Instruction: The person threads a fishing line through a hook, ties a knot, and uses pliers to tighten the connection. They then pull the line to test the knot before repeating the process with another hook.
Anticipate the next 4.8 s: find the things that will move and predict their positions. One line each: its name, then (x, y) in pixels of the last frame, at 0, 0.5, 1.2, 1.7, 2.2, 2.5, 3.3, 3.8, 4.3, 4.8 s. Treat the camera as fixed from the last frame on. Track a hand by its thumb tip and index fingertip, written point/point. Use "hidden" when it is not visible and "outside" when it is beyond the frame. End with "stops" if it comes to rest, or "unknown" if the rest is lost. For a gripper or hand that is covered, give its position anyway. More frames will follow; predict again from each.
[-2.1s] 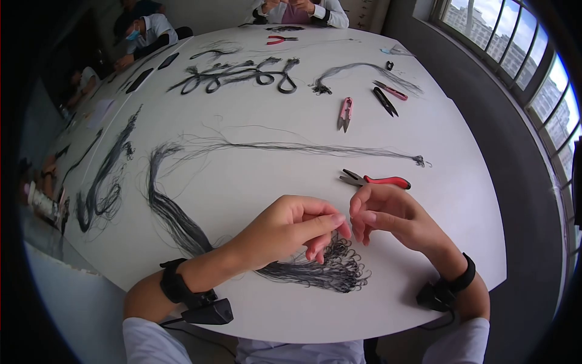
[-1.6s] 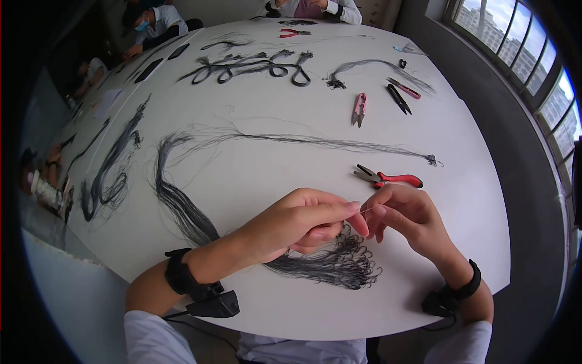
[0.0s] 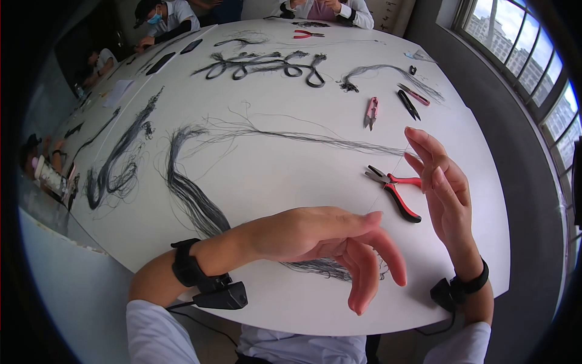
single fishing line with hook: (389, 187) (343, 210) (376, 235) (381, 223) (393, 218) (392, 190) (403, 211) (403, 218) (396, 199) (391, 177)
left hand: (380, 200)/(394, 279) (324, 120)/(385, 129) (378, 224)/(359, 265) (380, 219)/(362, 282) (379, 237)/(349, 309) (334, 145)/(402, 187) (382, 237)/(397, 270) (378, 255)/(368, 290) (365, 218)/(350, 270) (325, 118)/(383, 133)
right hand: (440, 167)/(426, 191) (360, 254)/(359, 251) (369, 267)/(369, 271) (421, 210)/(414, 218) (419, 183)/(410, 201) (389, 200)/(393, 202) (430, 173)/(436, 182) (432, 186)/(438, 190) (434, 162)/(430, 184) (396, 181)/(398, 195)

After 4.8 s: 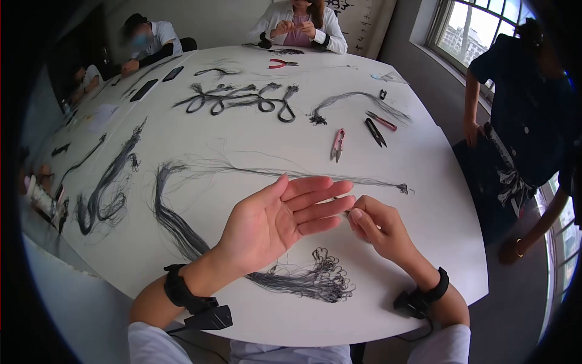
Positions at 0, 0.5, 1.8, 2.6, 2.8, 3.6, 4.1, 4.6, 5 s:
single fishing line with hook: (344, 212) (318, 248) (298, 236) (320, 243) (322, 246) (327, 254) (325, 250) (323, 255) (325, 255)
left hand: (283, 171)/(330, 181) (326, 205)/(347, 210) (306, 204)/(344, 211) (322, 248)/(332, 250) (316, 254)/(324, 256) (320, 257)/(324, 272) (321, 253)/(324, 270) (319, 259)/(323, 271) (319, 259)/(324, 272)
right hand: (353, 213)/(356, 224) (323, 265)/(327, 259) (342, 235)/(347, 236) (328, 263)/(333, 259) (338, 265)/(337, 259) (343, 257)/(335, 248) (338, 250)/(337, 241) (335, 257)/(333, 251) (335, 257)/(337, 252)

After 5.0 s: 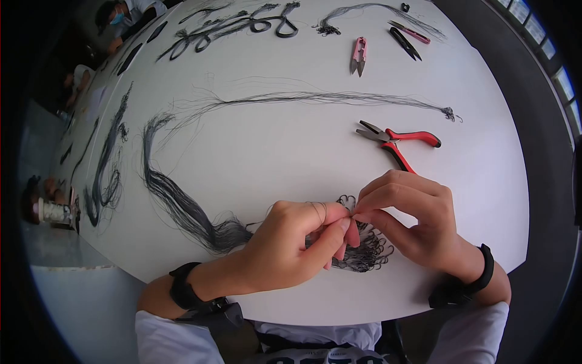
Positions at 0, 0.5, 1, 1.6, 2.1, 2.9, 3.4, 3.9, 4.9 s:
red-handled pliers: (394, 141) (394, 141) (396, 142) (379, 185) (379, 193) stops
single fishing line with hook: (350, 216) (343, 205) (332, 184) (326, 182) (328, 185) (331, 184) (334, 187) (334, 186) (331, 181)
left hand: (342, 222)/(350, 239) (329, 213)/(339, 216) (329, 191)/(343, 212) (323, 186)/(339, 203) (325, 189)/(345, 207) (325, 189)/(345, 208) (327, 191)/(346, 209) (328, 190)/(349, 210) (325, 185)/(342, 210)
right hand: (366, 218)/(369, 214) (376, 194)/(383, 185) (408, 168)/(416, 159) (378, 212)/(397, 197) (375, 219)/(395, 203) (376, 213)/(395, 206) (377, 215)/(396, 208) (380, 213)/(398, 207) (378, 211)/(392, 206)

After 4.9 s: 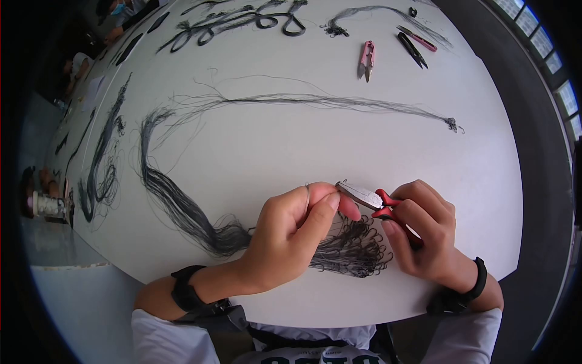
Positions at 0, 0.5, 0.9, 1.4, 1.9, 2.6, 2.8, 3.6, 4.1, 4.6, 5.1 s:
red-handled pliers: (387, 206) (385, 193) (384, 192) (386, 190) (398, 165) (387, 172) stops
single fishing line with hook: (338, 191) (338, 183) (335, 185) (338, 185) (347, 192) (354, 233) (367, 243) (365, 230) (364, 228) (368, 233) (366, 232)
right hand: (382, 221)/(396, 217) (383, 205)/(394, 204) (384, 205)/(394, 204) (387, 204)/(399, 207) (398, 181)/(404, 184) (400, 194)/(407, 175) (383, 248)/(378, 238) (382, 233)/(377, 228) (384, 226)/(374, 228) (385, 239)/(381, 242) (381, 238)/(378, 234)

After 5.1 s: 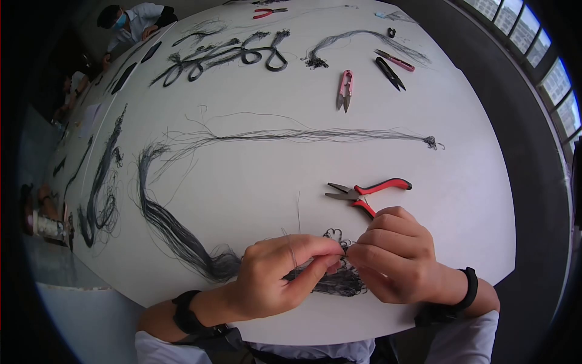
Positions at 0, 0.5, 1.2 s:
right hand: (359, 259)/(354, 255) (364, 267)/(354, 268) (358, 248)/(359, 246)

